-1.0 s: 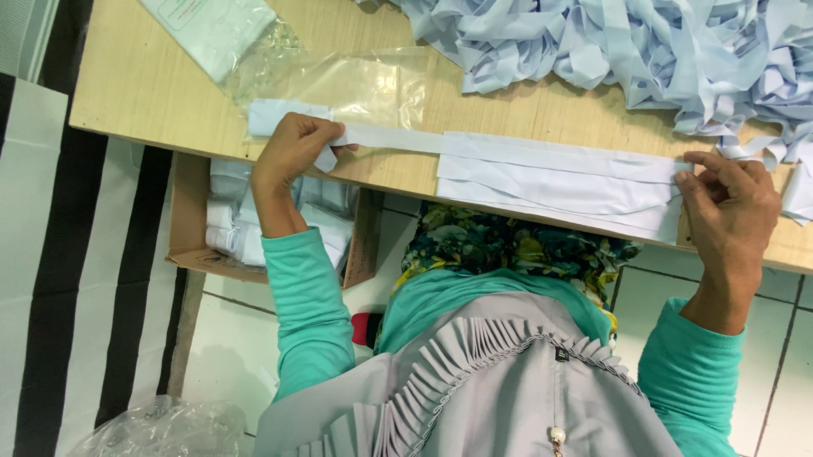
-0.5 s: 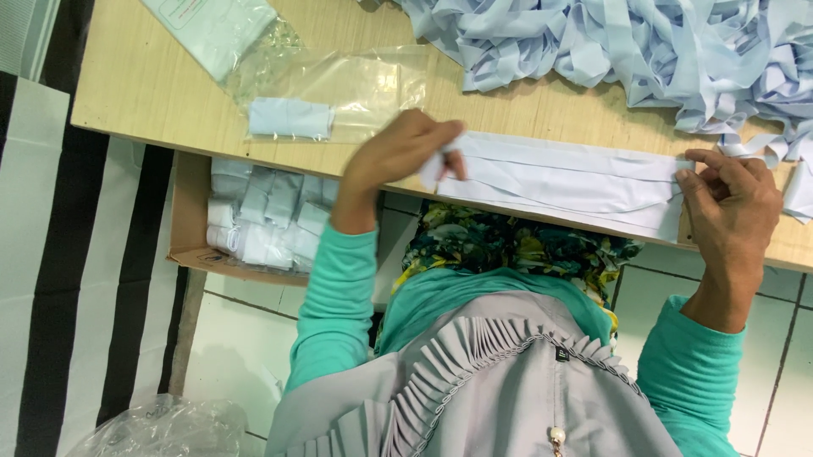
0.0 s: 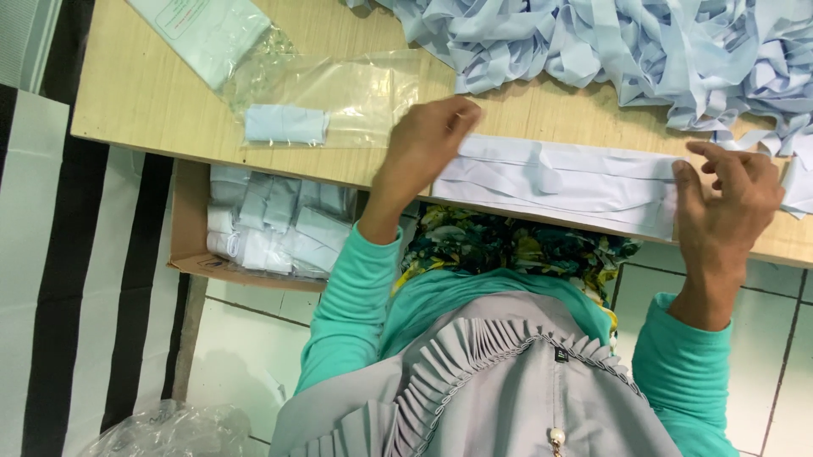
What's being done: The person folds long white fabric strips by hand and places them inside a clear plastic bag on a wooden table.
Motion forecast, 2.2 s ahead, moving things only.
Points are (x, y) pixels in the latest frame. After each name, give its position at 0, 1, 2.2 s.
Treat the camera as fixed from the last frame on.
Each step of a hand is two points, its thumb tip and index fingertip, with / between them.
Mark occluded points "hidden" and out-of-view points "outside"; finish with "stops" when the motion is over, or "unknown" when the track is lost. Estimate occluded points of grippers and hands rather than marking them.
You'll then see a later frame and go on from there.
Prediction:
left hand: (479, 111)/(477, 115) (455, 155)/(454, 148) (438, 154)/(429, 159)
right hand: (676, 162)/(690, 145) (614, 174)/(614, 150) (491, 178)/(482, 163)

